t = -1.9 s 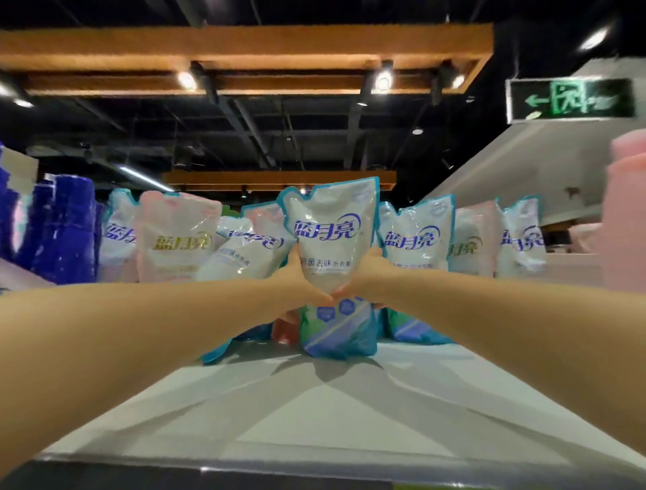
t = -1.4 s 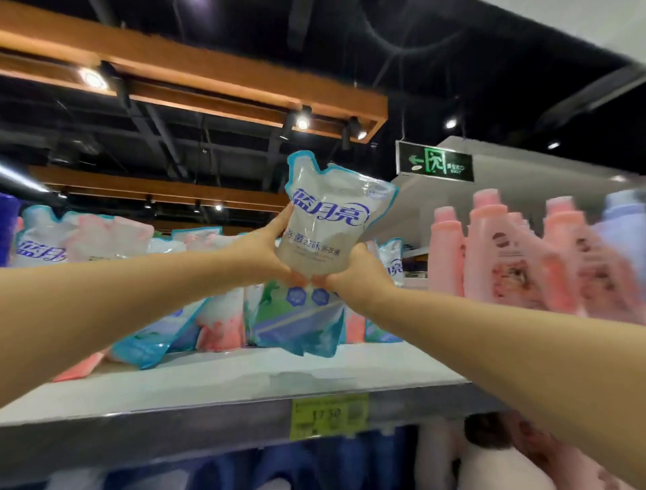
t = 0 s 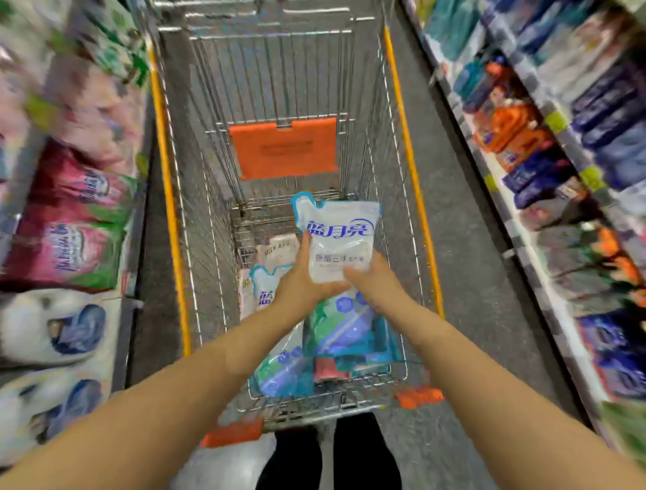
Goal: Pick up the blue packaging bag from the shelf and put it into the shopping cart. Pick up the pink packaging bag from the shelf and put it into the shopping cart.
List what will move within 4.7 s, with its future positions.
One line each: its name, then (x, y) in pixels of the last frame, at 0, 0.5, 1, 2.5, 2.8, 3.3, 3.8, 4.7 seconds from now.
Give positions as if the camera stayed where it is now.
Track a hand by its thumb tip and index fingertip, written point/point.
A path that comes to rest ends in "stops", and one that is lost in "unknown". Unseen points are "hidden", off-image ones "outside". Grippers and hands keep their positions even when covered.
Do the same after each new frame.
blue and white detergent pouch: (338, 275) (331, 325) (330, 356) stops
left hand: (352, 286)/(318, 230) (332, 344)/(298, 298) (287, 290)/(287, 296) unknown
right hand: (342, 272)/(337, 253) (328, 338)/(357, 305) (306, 282)/(312, 254) unknown

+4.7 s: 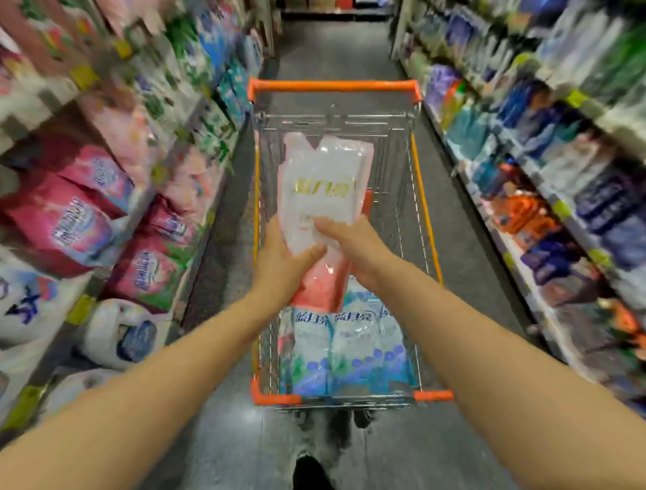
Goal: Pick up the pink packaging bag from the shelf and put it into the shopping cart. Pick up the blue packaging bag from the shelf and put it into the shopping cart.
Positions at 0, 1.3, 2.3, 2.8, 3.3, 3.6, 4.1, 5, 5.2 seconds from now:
pink and white detergent pouch: (323, 220) (300, 342) stops
blue and white detergent pouch: hidden hidden hidden hidden hidden hidden hidden (362, 211) (356, 259)
left hand: (322, 245)/(290, 217) (232, 259)/(245, 256) unknown
right hand: (317, 229)/(316, 214) (235, 241)/(226, 234) unknown

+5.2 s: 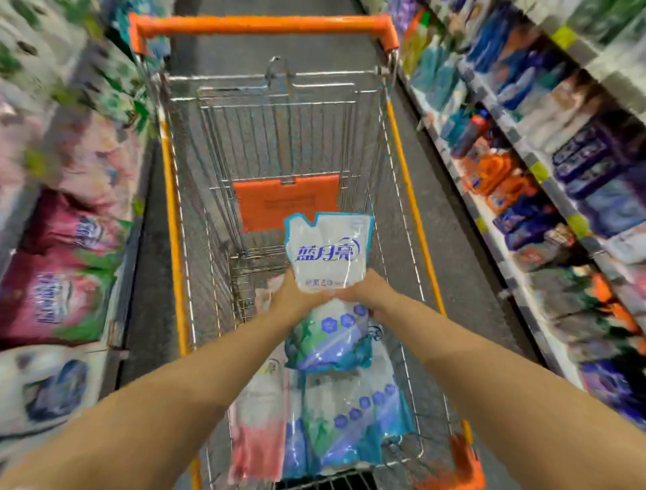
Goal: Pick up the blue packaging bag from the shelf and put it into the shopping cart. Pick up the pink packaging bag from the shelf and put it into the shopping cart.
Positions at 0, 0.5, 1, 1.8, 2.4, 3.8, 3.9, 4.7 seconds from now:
blue and white detergent pouch: (328, 291) (340, 299) (338, 281) stops
left hand: (342, 297)/(314, 268) (334, 303)/(321, 286) (317, 289)/(308, 290) (286, 243)/(285, 232) unknown
right hand: (327, 294)/(336, 276) (345, 299)/(353, 292) (350, 285)/(360, 285) (312, 240)/(310, 235) unknown

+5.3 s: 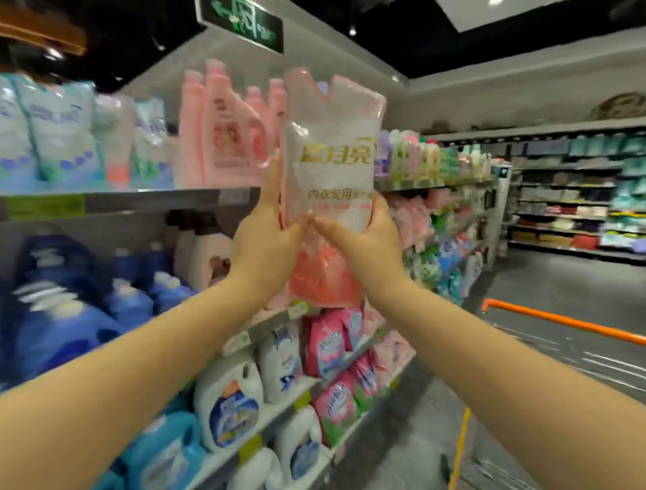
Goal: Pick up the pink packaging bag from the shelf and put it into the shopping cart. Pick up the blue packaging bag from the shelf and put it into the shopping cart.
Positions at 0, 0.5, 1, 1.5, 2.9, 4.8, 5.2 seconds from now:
pink and white detergent pouch: (331, 190) (566, 411) outside outside hidden hidden hidden
left hand: (313, 210)/(279, 145) (585, 420)/(554, 371) outside outside (83, 359)/(116, 390) outside outside
right hand: (310, 219)/(344, 192) (585, 420)/(604, 415) outside outside (234, 331)/(219, 336) outside outside

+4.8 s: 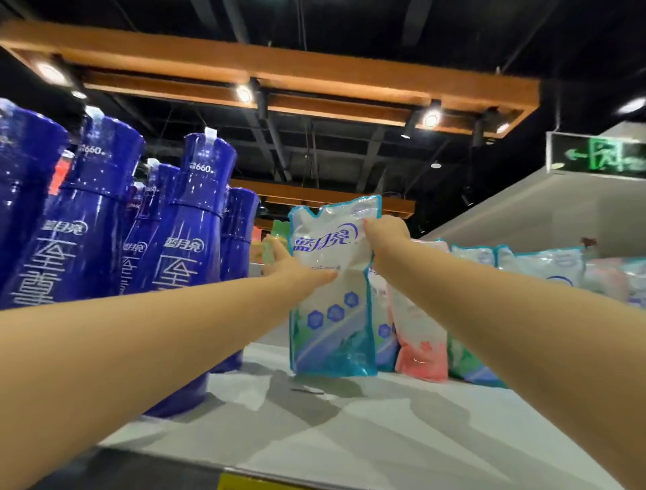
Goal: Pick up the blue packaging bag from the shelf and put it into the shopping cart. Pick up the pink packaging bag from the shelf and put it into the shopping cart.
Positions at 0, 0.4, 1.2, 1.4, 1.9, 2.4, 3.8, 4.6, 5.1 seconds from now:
blue and white detergent pouch: (334, 288) (498, 253) hidden hidden hidden hidden hidden hidden hidden
pink and white detergent pouch: (452, 370) (452, 370) (452, 370) (452, 370) (452, 370) (452, 370) (452, 370) (452, 370) (355, 320)
left hand: (337, 269)/(275, 238) (487, 235)/(394, 215) unknown
right hand: (369, 228)/(375, 226) (539, 163)/(526, 172) unknown

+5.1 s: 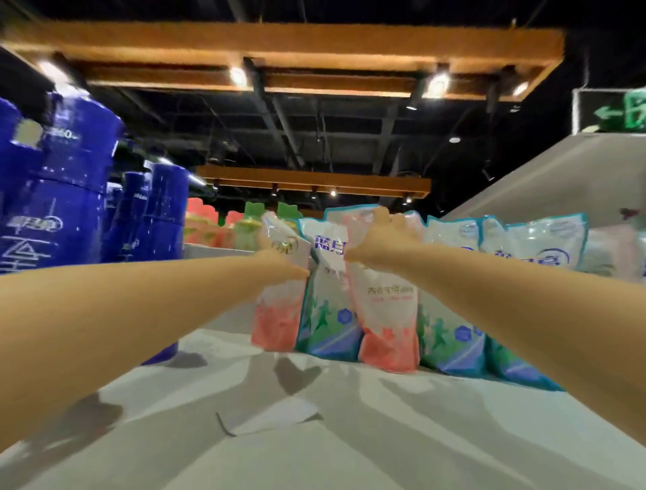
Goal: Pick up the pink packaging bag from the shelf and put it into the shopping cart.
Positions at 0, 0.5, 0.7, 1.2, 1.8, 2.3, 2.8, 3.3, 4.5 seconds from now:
pink and white detergent pouch: (289, 307) (280, 286) (279, 287) (279, 287) outside hidden hidden hidden hidden
pink and white detergent pouch: (386, 290) (385, 290) (384, 290) (390, 291) outside hidden hidden hidden hidden
right hand: (349, 252)/(375, 209) (367, 282)/(422, 259) (364, 301)/(415, 275) (367, 303)/(406, 286) outside unknown

